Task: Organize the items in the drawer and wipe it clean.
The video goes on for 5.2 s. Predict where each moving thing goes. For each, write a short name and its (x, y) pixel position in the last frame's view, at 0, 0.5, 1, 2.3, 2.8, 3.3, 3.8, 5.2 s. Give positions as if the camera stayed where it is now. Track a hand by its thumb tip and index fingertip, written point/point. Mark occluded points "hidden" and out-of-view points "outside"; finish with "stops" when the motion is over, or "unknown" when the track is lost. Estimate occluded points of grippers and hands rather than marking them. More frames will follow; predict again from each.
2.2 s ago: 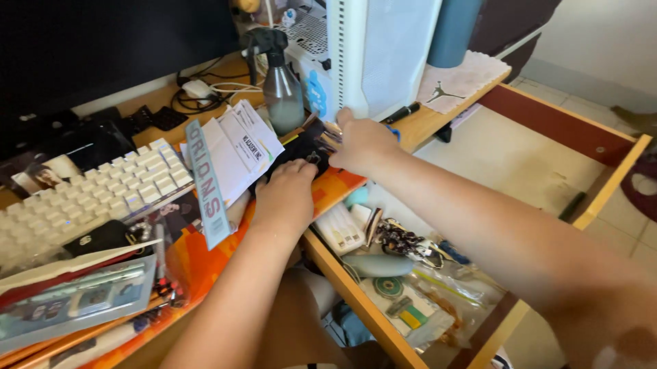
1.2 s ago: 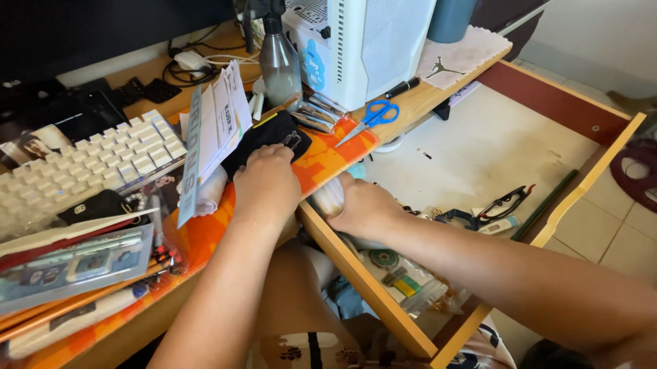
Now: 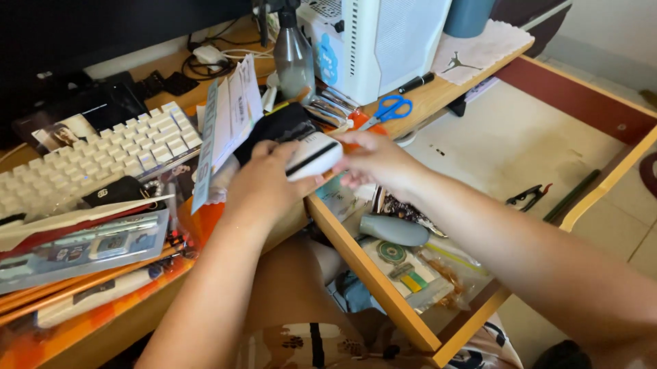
white power bank: (313, 157) (307, 145) stops
white charger plug: (367, 184) (366, 187) (404, 147) (371, 127) stops
metal nail clipper: (378, 198) (378, 198) (378, 198) (389, 184) (369, 143) (349, 102) hidden hidden
brown patterned scrunchie: (398, 208) (398, 208) (398, 208) (398, 208) (398, 208) (399, 202) (422, 170) (403, 148)
metal wristwatch: (434, 221) (434, 221) (434, 221) (434, 221) (434, 221) (434, 221) (434, 221) (408, 170)
thin wooden stick: hidden hidden (458, 209) (458, 209) (458, 209) (458, 209) (455, 184) (473, 153)
left hand: (321, 186)/(296, 147) (318, 177)/(284, 125) (309, 162)/(306, 143) (384, 192)/(383, 183) (367, 121)/(362, 116) (343, 91)/(325, 86) (419, 175)/(412, 155) (404, 159)/(407, 150)
right hand: (341, 162)/(330, 143) (370, 195)/(360, 180) (399, 159)/(392, 146) (414, 192)/(413, 190) (420, 166)/(418, 165) (407, 204)/(403, 191) (430, 155)/(418, 146) (455, 211)/(440, 204)

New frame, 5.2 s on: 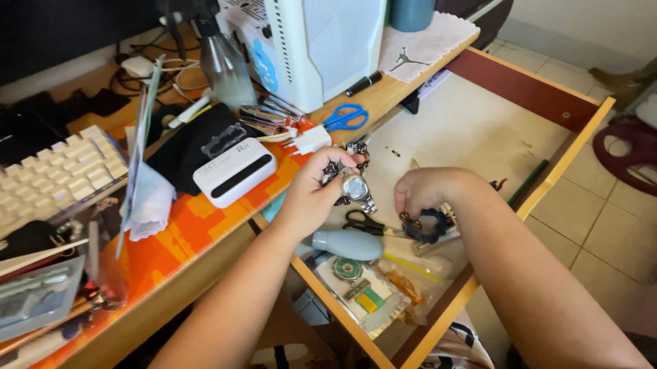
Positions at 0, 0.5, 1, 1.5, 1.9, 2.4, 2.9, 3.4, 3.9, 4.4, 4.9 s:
brown patterned scrunchie: (349, 164) (336, 170) (336, 176) (343, 187) (349, 214) (282, 183) (181, 150) (177, 161) (173, 173) stops
metal wristwatch: (355, 189) (348, 185) (342, 181) (350, 190) (363, 203) (292, 154) (204, 142) (216, 144) (227, 145) stops
blue scrunchie with metal flower: (426, 224) (431, 228) (394, 216) (397, 202) (381, 188) (298, 144) (217, 121) (229, 123) stops
black-handled scissors: (374, 227) (374, 227) (374, 227) (374, 227) (374, 227) (374, 227) (374, 227) (374, 227) (374, 209) (299, 208) (157, 281)
left hand: (351, 176)/(352, 167) (344, 171)/(344, 162) (337, 170)/(339, 158) (344, 175)/(351, 169) (373, 193)/(374, 196) (277, 155)/(279, 144) (184, 159)/(166, 129) (225, 141)/(236, 132) (351, 203)/(350, 189) (309, 213)/(329, 210) (147, 248)/(194, 258)
right hand: (415, 217)/(401, 211) (429, 228)/(406, 219) (397, 210)/(388, 207) (404, 183)/(395, 166) (376, 176)/(376, 165) (304, 170)/(299, 156) (238, 135)/(228, 110) (378, 218)/(375, 207) (371, 195)/(370, 184) (318, 148)/(323, 150) (232, 235)/(206, 209)

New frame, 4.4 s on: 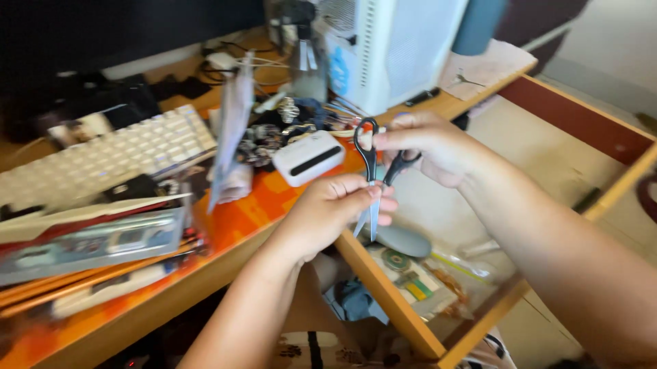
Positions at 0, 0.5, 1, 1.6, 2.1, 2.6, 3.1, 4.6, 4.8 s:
thin wooden stick: (503, 215) (503, 215) (503, 215) (503, 215) (503, 215) (503, 215) hidden (518, 224) (498, 209)
black-handled scissors: (378, 176) (278, 207) (159, 194) (129, 249) stops
light blue silicone bottle: (400, 240) (400, 240) (400, 240) (400, 240) (400, 240) (407, 238) (445, 196) (346, 122) (346, 122)
black eyeglasses with red tips: (510, 220) (510, 220) (510, 220) (510, 220) (510, 220) (510, 220) hidden (514, 220) (522, 214)
left hand: (373, 191)/(388, 193) (249, 195)/(277, 213) outside (4, 228)/(40, 210) (320, 180)/(340, 174) (388, 234)/(401, 214) (450, 215)/(440, 198) (482, 215)/(496, 215) (468, 210)/(472, 206)
right hand: (384, 138)/(387, 141) (312, 196)/(295, 172) (204, 206)/(204, 181) (159, 211)/(166, 208) (425, 166)/(410, 171) (418, 252)/(414, 228) (460, 175)/(452, 159) (534, 232)/(517, 216) (539, 221)/(536, 210)

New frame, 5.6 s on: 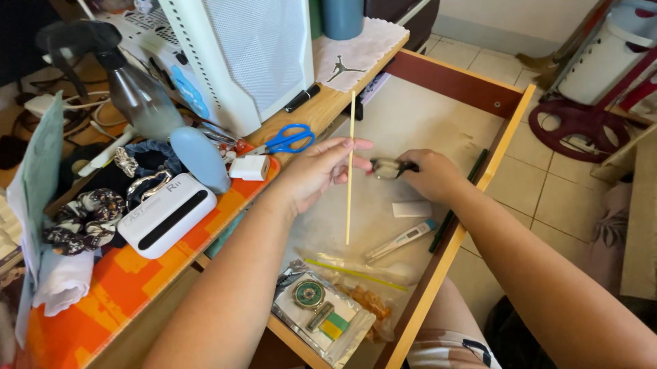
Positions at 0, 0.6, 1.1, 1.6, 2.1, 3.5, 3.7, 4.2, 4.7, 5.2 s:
thin wooden stick: (350, 167) (333, 150) (287, 145) (269, 136) hidden (274, 93) stops
black eyeglasses with red tips: (394, 167) (401, 174) (399, 179) (399, 178) (398, 173) (359, 110) (303, 101) (360, 87) (380, 114) (390, 117)
digital thermometer in clear case: (400, 240) (400, 240) (400, 240) (400, 240) (400, 240) (271, 122) (231, 109) (270, 109) (309, 80) (342, 77)
small flat white card: (412, 209) (412, 209) (412, 209) (412, 209) (412, 209) (282, 126) (241, 115) (280, 125) stops
dark green pencils: (459, 201) (459, 201) (459, 201) (459, 201) (459, 201) (315, 129) (286, 106) (315, 90) (299, 105) (299, 105)
left hand: (350, 143)/(369, 147) (336, 131)/(351, 135) (297, 151)/(296, 146) (296, 120)/(295, 116) (313, 118)/(314, 116) (282, 142)/(267, 123) (242, 135)/(222, 113) (269, 133)/(261, 107) (307, 85)/(294, 76) (327, 85)/(337, 76)
right hand: (408, 173)/(400, 162) (408, 180)/(406, 166) (406, 191)/(404, 172) (405, 191)/(405, 173) (404, 185)/(403, 170) (364, 119)/(357, 109) (314, 105)/(299, 94) (344, 88)/(348, 94) (361, 111)/(369, 115) (388, 111)/(381, 112)

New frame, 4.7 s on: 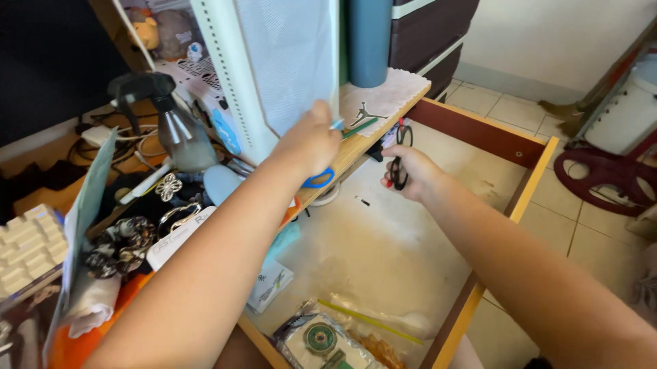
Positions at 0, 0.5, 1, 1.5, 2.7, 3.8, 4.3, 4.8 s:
black eyeglasses with red tips: (400, 157) (410, 160) (372, 82) (370, 103) stops
digital thermometer in clear case: (335, 125) (365, 121) (355, 132) stops
teal cloth with green cartoon patch: (284, 240) (284, 240) (284, 240) (284, 240) (284, 240) (306, 248) (320, 255) (311, 260)
left hand: (333, 129)/(321, 120) (351, 127)/(360, 120) (351, 155)/(357, 146) (285, 172)/(309, 167) (334, 310)/(328, 290) (323, 287)/(275, 238) (357, 297)/(308, 256) (357, 316)/(303, 284)
right hand: (383, 153)/(390, 156) (409, 154)/(402, 154) (382, 98)/(383, 82) (377, 126)/(377, 127) (275, 255)/(269, 222) (349, 258)/(327, 249) (344, 245)/(331, 241) (335, 237)/(331, 234)

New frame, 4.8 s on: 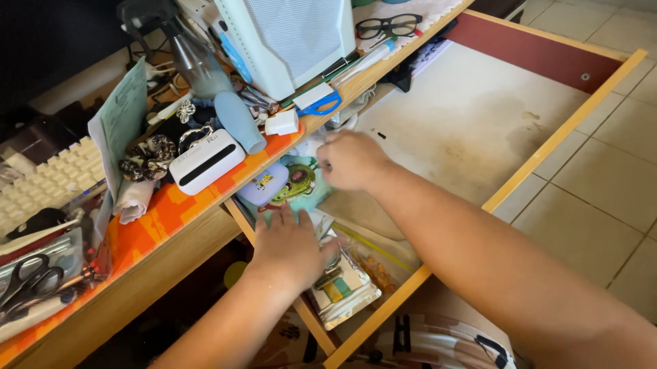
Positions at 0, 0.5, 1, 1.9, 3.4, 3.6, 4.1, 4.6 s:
small lilac plastic container: (263, 184) (257, 196) (312, 183) (350, 165) (323, 203) (329, 209) (334, 210) (339, 215)
lilac lid with cartoon print: (264, 182) (256, 195) (311, 181) hidden (322, 203) (329, 209) (335, 210) (343, 209)
left hand: (341, 241)/(298, 210) (338, 257)/(306, 219) (332, 248)/(299, 236) (341, 208)/(315, 147) (282, 161)/(347, 174) (300, 170)/(351, 183) (310, 175)/(358, 184) (325, 179)/(358, 184)
right hand: (333, 171)/(331, 168) (254, 217)/(243, 179) (324, 189)/(311, 171) (393, 147)/(338, 158) (332, 214)/(351, 160) (333, 216)/(357, 170) (335, 221)/(356, 167) (312, 208)/(325, 180)

